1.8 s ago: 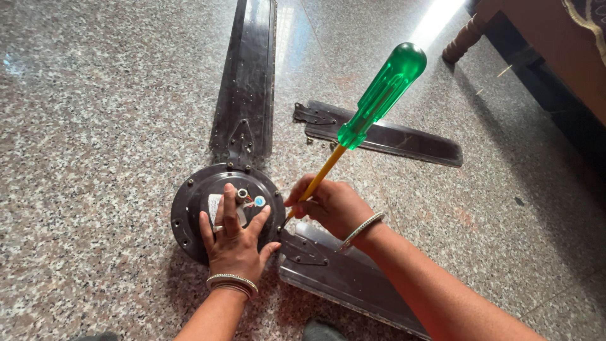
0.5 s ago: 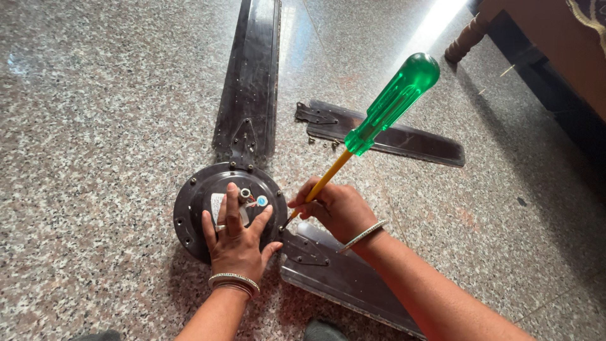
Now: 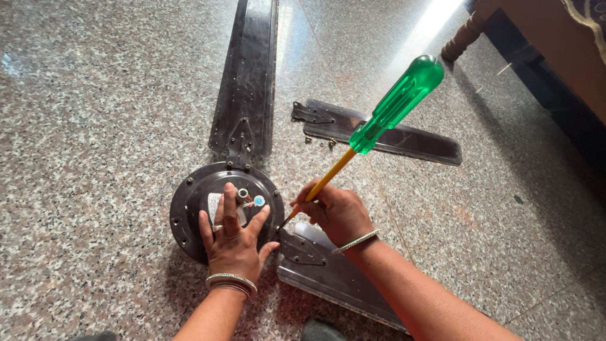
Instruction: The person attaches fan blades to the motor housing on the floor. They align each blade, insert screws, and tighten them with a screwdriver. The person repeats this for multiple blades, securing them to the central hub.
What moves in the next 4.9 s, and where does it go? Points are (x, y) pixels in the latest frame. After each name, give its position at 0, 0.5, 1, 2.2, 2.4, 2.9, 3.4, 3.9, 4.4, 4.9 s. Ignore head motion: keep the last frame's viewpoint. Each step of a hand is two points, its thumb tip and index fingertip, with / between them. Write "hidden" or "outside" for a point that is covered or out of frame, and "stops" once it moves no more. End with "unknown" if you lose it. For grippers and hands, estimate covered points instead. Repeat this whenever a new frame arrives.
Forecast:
green-handled screwdriver with yellow shaft: (357, 146) (335, 139) (350, 139) (328, 142) (332, 142) (329, 141) (286, 132) (309, 143) (334, 146) (333, 140)
right hand: (300, 204)/(301, 200) (285, 202)/(299, 195) (292, 201)/(305, 199) (289, 203)/(292, 199) (290, 201)/(293, 195) (290, 199)/(293, 195) (279, 202)/(274, 198) (283, 203)/(285, 197) (293, 204)/(294, 197) (296, 200)/(293, 195)

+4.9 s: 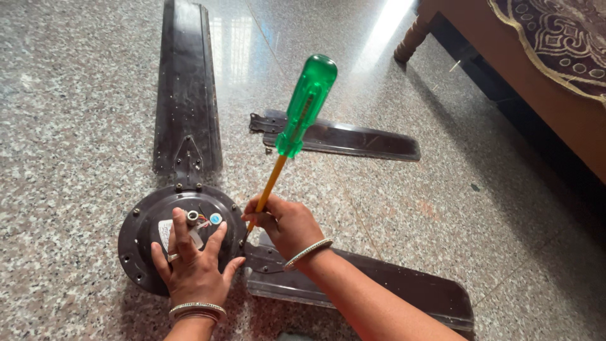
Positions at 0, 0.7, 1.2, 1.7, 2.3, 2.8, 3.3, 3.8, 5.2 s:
green-handled screwdriver with yellow shaft: (286, 152) (256, 157) (244, 131) (216, 142) (265, 178) (266, 185) (261, 186) (275, 179) (277, 181)
left hand: (241, 262)/(222, 228) (240, 265)/(221, 227) (242, 266)/(220, 223) (252, 247)/(227, 212) (245, 196)/(236, 166) (255, 201)/(269, 174) (259, 179)/(265, 181) (264, 182)/(278, 167) (266, 198)/(280, 158)
right hand: (254, 215)/(252, 211) (240, 221)/(244, 216) (251, 198)/(252, 194) (282, 178)/(281, 179) (300, 192)/(302, 192) (287, 189)/(289, 188) (281, 191)/(282, 187) (296, 188)/(300, 186) (290, 156)/(289, 152)

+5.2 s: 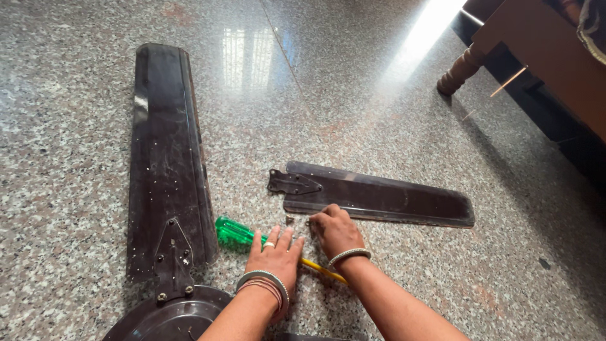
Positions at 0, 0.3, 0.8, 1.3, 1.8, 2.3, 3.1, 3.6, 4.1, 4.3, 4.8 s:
small metal screw: (313, 223) (316, 225) (310, 219) (307, 221) (304, 222) (301, 224) (293, 235) (334, 256) (348, 291) (343, 299) (331, 315)
small metal washer: hidden hidden hidden hidden hidden (297, 226) (287, 238) (293, 258) (302, 313) (303, 323) (288, 336)
left hand: (282, 287)/(301, 231) (289, 259)/(298, 234) (288, 261)/(298, 232) (290, 260)/(298, 232) (295, 267)/(297, 234) (294, 237)/(294, 221) (287, 243)/(286, 235) (291, 267)/(290, 256) (296, 325)/(297, 315) (292, 337)/(293, 329) outside/(282, 335)
right hand: (314, 227)/(313, 221) (315, 230)/(314, 227) (309, 225)/(308, 217) (308, 224)/(311, 225) (306, 229)/(307, 229) (302, 219)/(302, 214) (297, 235)/(300, 230) (340, 268)/(339, 252) (363, 303)/(350, 291) (358, 315)/(346, 298) (346, 329)/(335, 319)

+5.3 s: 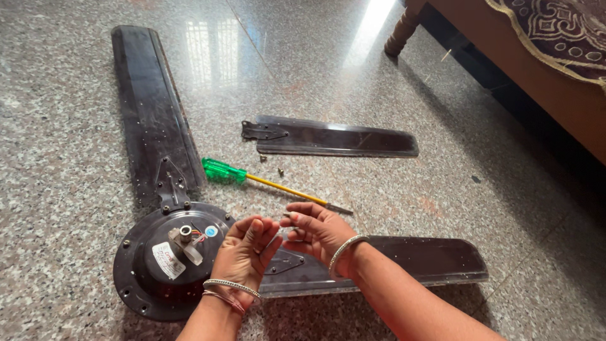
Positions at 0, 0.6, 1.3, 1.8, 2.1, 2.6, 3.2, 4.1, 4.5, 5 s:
small metal screw: (288, 215) (295, 214) (284, 211) (267, 214) (263, 217) (258, 221) (263, 223) (268, 222) (271, 221) (273, 219)
left hand: (255, 223)/(258, 221) (234, 231)/(252, 234) (241, 226)/(256, 227) (238, 224)/(254, 223) (238, 226)/(254, 226) (241, 224)/(256, 222) (250, 225)/(257, 222) (260, 227)/(263, 222) (261, 227)/(268, 224) (267, 224)/(271, 219)
right hand: (297, 214)/(290, 209) (302, 212)/(291, 214) (293, 210)/(285, 210) (278, 213)/(271, 209) (272, 215)/(266, 211) (267, 222)/(262, 216) (268, 224)/(264, 219) (273, 225)/(274, 223) (273, 228)/(273, 214) (276, 222)/(275, 217)

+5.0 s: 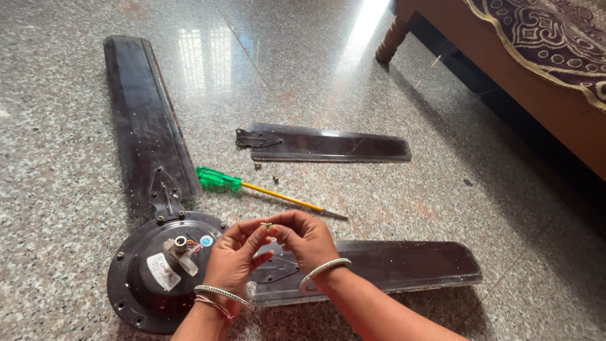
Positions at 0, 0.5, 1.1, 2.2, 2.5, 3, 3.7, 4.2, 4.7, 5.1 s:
dark brown fan blade: (361, 269) (361, 269) (361, 269) (365, 261) (367, 261) (368, 257) (370, 262) (371, 263) stops
small metal screw: (267, 225) (268, 223) (286, 231) (285, 236) hidden hidden hidden hidden hidden hidden
small metal washer: (265, 225) (268, 223) (286, 231) hidden hidden hidden hidden hidden hidden hidden
left hand: (261, 230)/(266, 225) (263, 229)/(263, 226) (249, 246)/(246, 233) (219, 281)/(207, 227) (221, 280)/(208, 232) (223, 278)/(205, 237) (222, 285)/(185, 219) (212, 291)/(178, 220) (218, 279)/(169, 224) (219, 281)/(170, 225)
right hand: (270, 228)/(270, 223) (274, 224)/(269, 221) (289, 231)/(288, 230) (286, 235)/(290, 232) (286, 239)/(290, 235) (287, 241)/(290, 236) (287, 248)/(291, 243) (289, 245)/(293, 241) stops

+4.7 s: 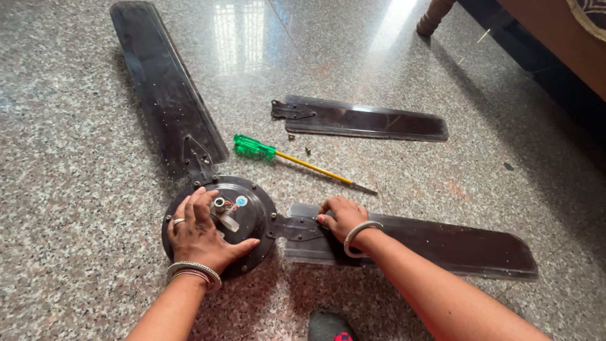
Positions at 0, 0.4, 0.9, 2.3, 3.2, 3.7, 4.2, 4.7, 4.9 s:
small metal screw: hidden hidden hidden hidden (283, 247) (273, 236) stops
right hand: (320, 220)/(323, 214) (320, 220)/(324, 214) (283, 264)/(282, 258) (294, 275)/(288, 267) (286, 248)/(288, 241) (278, 238)/(278, 232) stops

